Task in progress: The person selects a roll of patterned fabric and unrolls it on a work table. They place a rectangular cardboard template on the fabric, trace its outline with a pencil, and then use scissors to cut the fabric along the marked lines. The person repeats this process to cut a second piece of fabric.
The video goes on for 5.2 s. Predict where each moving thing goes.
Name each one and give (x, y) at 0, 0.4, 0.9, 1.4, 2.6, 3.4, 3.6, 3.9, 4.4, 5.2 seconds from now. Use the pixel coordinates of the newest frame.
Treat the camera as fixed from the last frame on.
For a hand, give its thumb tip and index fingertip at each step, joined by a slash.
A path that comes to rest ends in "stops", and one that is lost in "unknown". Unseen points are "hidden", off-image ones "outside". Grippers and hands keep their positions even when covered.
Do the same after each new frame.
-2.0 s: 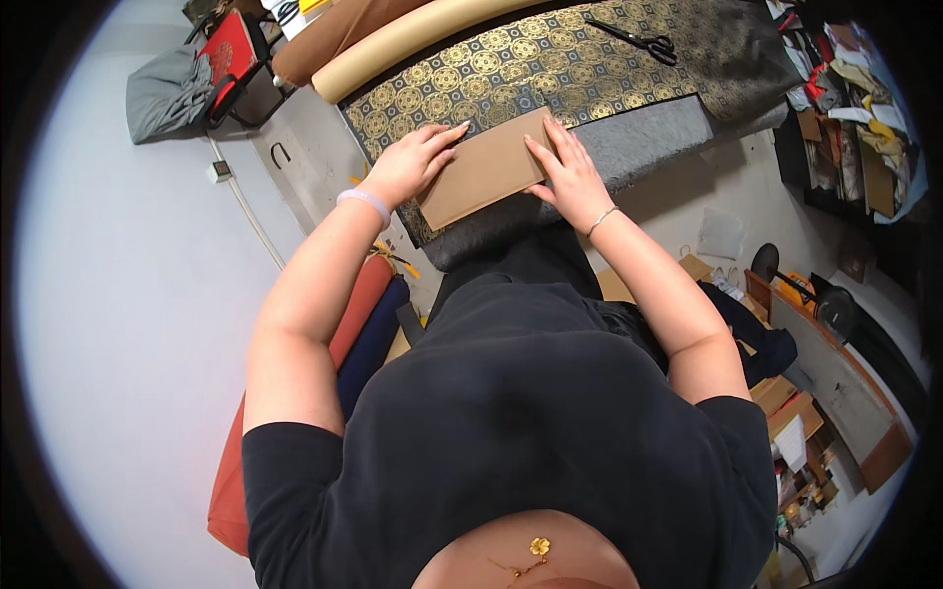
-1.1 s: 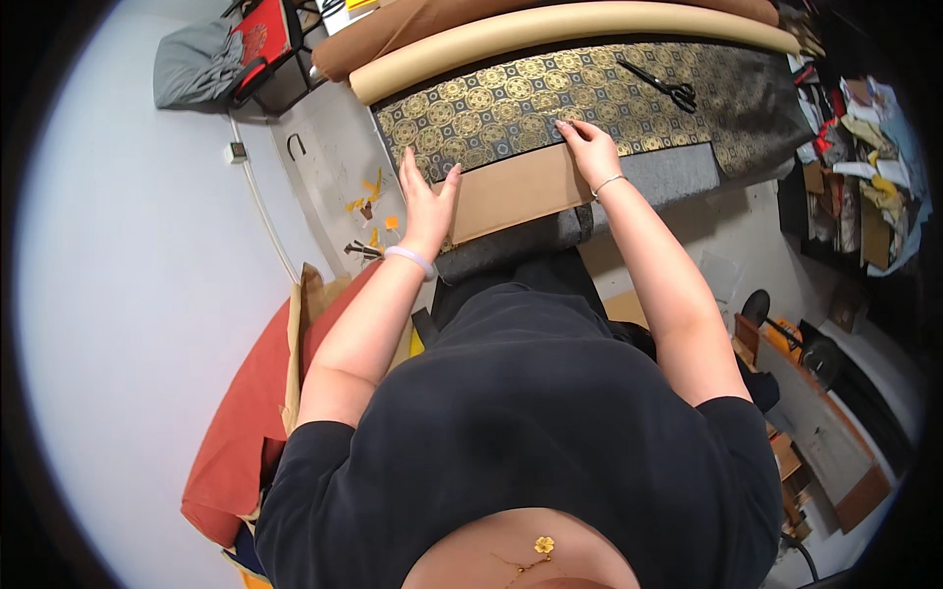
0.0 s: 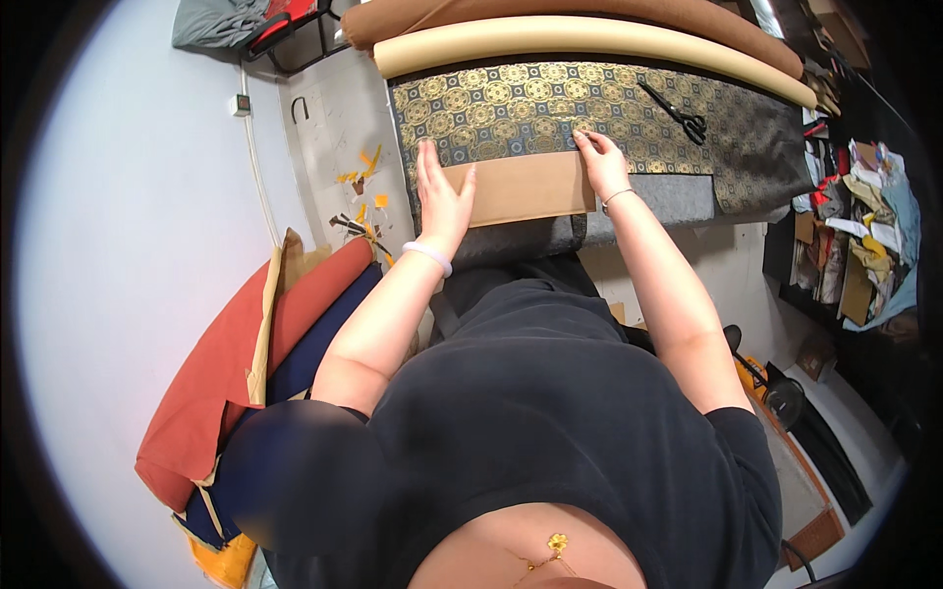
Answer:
black scissors: (676, 113) (676, 113) (676, 113) (683, 119) (636, 171) (528, 229) (523, 228) (518, 227) (530, 216) (543, 215)
left hand: (473, 169)/(429, 143) (535, 187)/(549, 153) (512, 192)/(525, 151) (513, 188)/(523, 143) (520, 181)/(528, 139) (526, 173)/(535, 132) stops
right hand: (571, 134)/(581, 134) (568, 134)/(575, 133) (690, 129)/(686, 119) (687, 133)/(698, 118) (617, 172)/(609, 173) (507, 220)/(493, 229) (501, 220)/(487, 229) (497, 219)/(483, 230) (499, 205)/(495, 210) (513, 199)/(502, 205)

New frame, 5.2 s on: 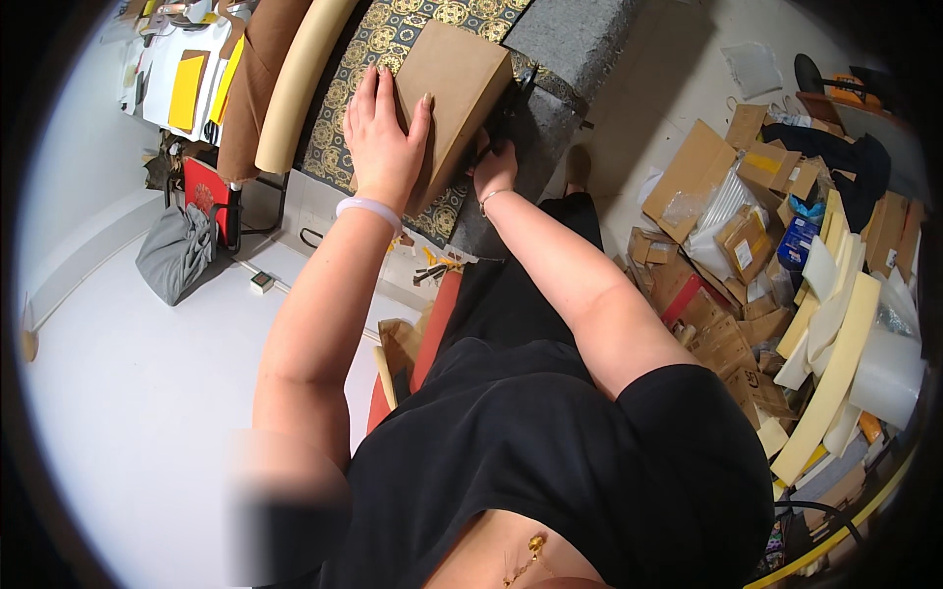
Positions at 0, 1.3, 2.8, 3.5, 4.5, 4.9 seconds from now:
black scissors: (511, 113) (585, 114) hidden (575, 109) (550, 97) (538, 92)
right hand: (481, 130)/(482, 144) (602, 141)/(623, 147) unknown

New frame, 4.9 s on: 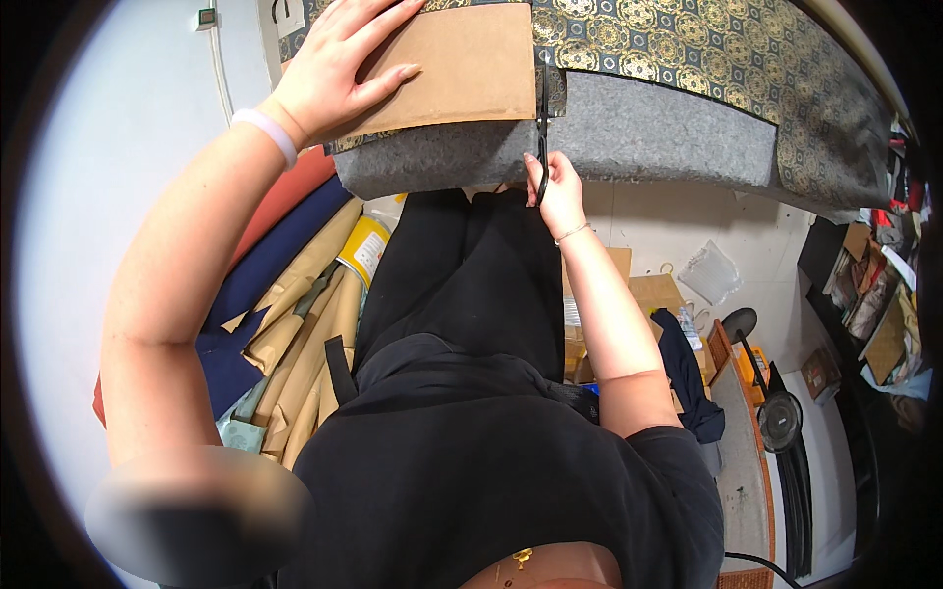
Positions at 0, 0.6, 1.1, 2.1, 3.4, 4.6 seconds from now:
black scissors: (542, 128) (548, 99) (548, 92) (615, 69) (611, 27) (554, 19)
left hand: (405, 74)/outside (412, 67)/outside (411, 80)/(429, 5) (410, 92)/(426, 27) (403, 98)/(415, 39) (409, 93)/(424, 36)
right hand: (524, 156)/(535, 171) (529, 130)/(541, 144) (533, 126)/(544, 140) (641, 102)/(660, 103) (646, 44)/(661, 37) (589, 33)/(608, 26)

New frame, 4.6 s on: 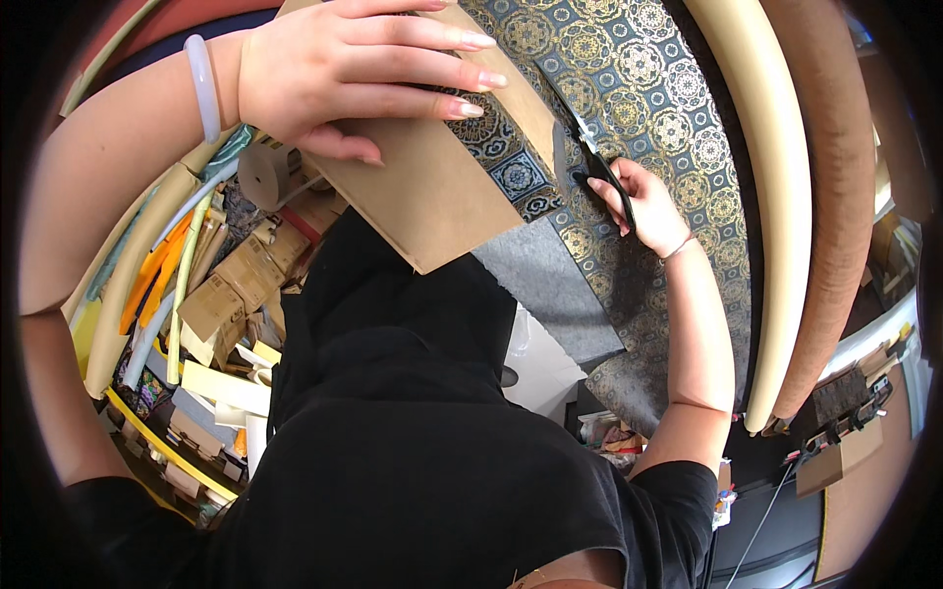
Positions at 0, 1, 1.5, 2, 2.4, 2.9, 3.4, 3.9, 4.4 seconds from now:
brown cardboard template: (405, 140) (403, 114) (397, 101) (397, 99) (396, 104) (426, 120) (383, 144) (390, 142) (396, 137)
black scissors: (586, 141) (551, 80) (517, 39) (502, 24) (522, 41) (593, 346) (305, 187) (320, 117) (324, 107)
left hand: (371, 143)/(446, 103) (380, 152)/(469, 118) (389, 155)/(460, 125) (388, 159)/(470, 123) (396, 153)/(482, 123) (447, 147)/(536, 105) (410, 143)/(503, 92) (422, 159)/(518, 105) (431, 160)/(536, 107)
right hand: (590, 184)/(609, 196) (556, 116)/(583, 131) (524, 72)/(548, 85) (508, 55)/(539, 69) (538, 80)/(567, 94) (552, 349)/(539, 361) (274, 205)/(278, 217) (290, 132)/(294, 148) (294, 122)/(297, 137)

